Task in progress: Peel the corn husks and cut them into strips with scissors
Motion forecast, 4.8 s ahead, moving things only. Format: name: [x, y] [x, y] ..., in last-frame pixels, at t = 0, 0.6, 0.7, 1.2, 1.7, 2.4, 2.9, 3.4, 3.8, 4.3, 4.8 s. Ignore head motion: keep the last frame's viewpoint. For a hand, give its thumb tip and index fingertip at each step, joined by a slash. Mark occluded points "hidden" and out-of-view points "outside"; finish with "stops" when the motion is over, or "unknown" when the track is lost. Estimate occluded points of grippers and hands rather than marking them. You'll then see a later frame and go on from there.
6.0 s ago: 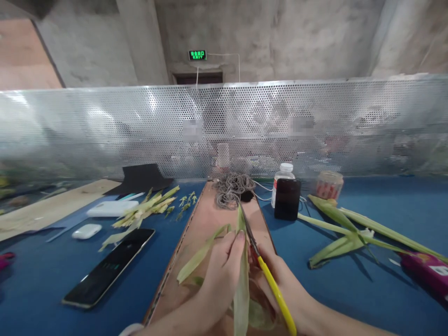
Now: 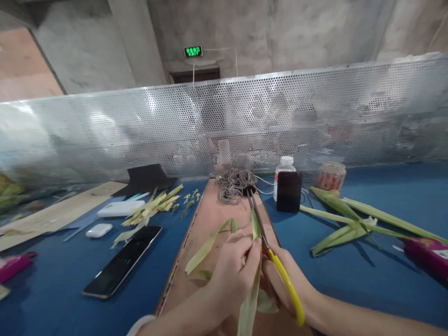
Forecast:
red and yellow scissors: [276, 250] [286, 243] [285, 245] [293, 223] [291, 219] [293, 224] stops
narrow pale corn husk: [253, 280] [245, 261] [244, 265] [227, 241] [224, 246] [200, 229] [196, 232] [193, 235] stops
broad green corn husk: [233, 227] [233, 227] [233, 227] [233, 227] [233, 227] [233, 227] [233, 227] [233, 227] [238, 270] [250, 268] [254, 269]
left hand: [258, 240]/[252, 264] [243, 225]/[249, 247] [244, 225]/[252, 247] [226, 213]/[234, 218] [230, 215]/[235, 221] [212, 206]/[218, 201] [212, 222]/[217, 211] [239, 242]/[233, 248] [238, 244]/[231, 251] [257, 249]/[258, 259] [262, 246]/[277, 264]

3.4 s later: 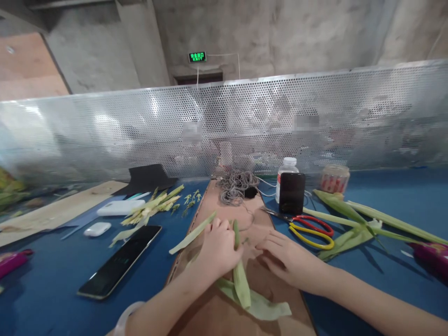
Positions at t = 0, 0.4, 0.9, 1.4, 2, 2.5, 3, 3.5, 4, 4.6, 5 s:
red and yellow scissors: [297, 225] [297, 225] [297, 225] [297, 225] [297, 225] [297, 225] [297, 227] [294, 223] [280, 238] [267, 260] [268, 258]
broad green corn husk: [239, 271] [240, 270] [253, 268] [256, 271] [260, 270] [258, 279] [253, 278] [250, 272] [244, 259] [246, 261] [251, 263]
left hand: [241, 243]/[234, 249] [240, 245]/[232, 252] [261, 249]/[261, 260] [266, 245]/[282, 265] [268, 249]/[266, 251] [270, 250]/[267, 253] [255, 233]/[255, 237] [246, 227]/[249, 231] [241, 221]/[242, 227] [241, 229]/[239, 235] [245, 233]/[244, 240]
right hand: [268, 254]/[259, 256] [270, 253]/[255, 243] [272, 228]/[270, 237] [266, 239]/[276, 256] [271, 228]/[261, 233] [266, 233]/[264, 237] [300, 228]/[304, 226] [308, 227]/[304, 221] [274, 241]/[273, 247] [262, 263]/[254, 262] [260, 264]/[248, 252]

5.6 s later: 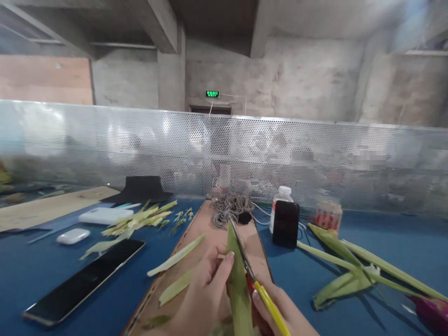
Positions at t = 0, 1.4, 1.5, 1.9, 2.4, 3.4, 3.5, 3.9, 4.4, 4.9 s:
broad green corn husk: [238, 284] [230, 286] [230, 287] [231, 288] [232, 289] [232, 291] stops
left hand: [232, 253]/[230, 265] [232, 247]/[224, 262] [234, 247]/[226, 262] [233, 250]/[229, 261] [236, 253]/[233, 261] [237, 257]/[236, 268] [238, 257]/[236, 268] [239, 259]/[236, 271] [237, 258]/[233, 273] [234, 254]/[231, 272]
right hand: [250, 294]/[233, 290] [246, 297]/[239, 306] [246, 295]/[240, 307] [245, 297]/[238, 310] [244, 299]/[233, 306] [245, 298]/[236, 305] [244, 300]/[238, 308] [244, 293]/[238, 307] [251, 290]/[235, 299] [249, 291]/[238, 303]

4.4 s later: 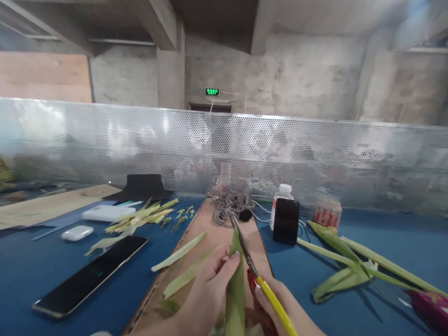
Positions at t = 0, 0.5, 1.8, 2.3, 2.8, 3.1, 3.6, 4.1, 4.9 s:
right hand: [254, 282]/[238, 292] [252, 283]/[241, 295] [253, 285]/[240, 295] [252, 283]/[237, 293] [250, 288]/[242, 303] [252, 288]/[246, 303] [250, 284]/[243, 296] [256, 283]/[246, 286] [251, 283]/[251, 307]

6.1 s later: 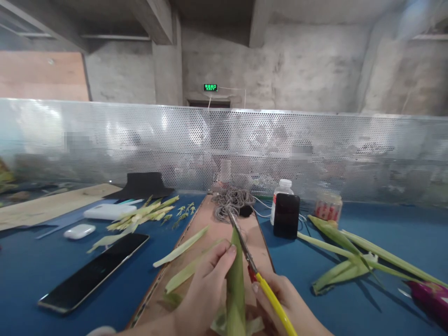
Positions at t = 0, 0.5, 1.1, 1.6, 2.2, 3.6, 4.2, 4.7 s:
red and yellow scissors: [258, 276] [258, 274] [259, 272] [265, 265] [272, 258] [273, 258] [272, 265] [284, 257]
broad green corn husk: [235, 283] [236, 283] [237, 284] [237, 284] [242, 284] [193, 257] stops
flat translucent corn husk: [252, 326] [252, 326] [252, 326] [252, 326] [252, 326] [223, 333] [233, 330] [224, 314]
left hand: [237, 248]/[228, 267] [237, 248]/[230, 268] [239, 251]/[234, 271] [240, 249]/[234, 268] [234, 242]/[233, 249] [249, 312]/[248, 298] [257, 301]/[256, 290] [253, 256]/[265, 300]
right hand: [249, 280]/[249, 301] [253, 277]/[243, 283] [252, 274]/[247, 289] unknown

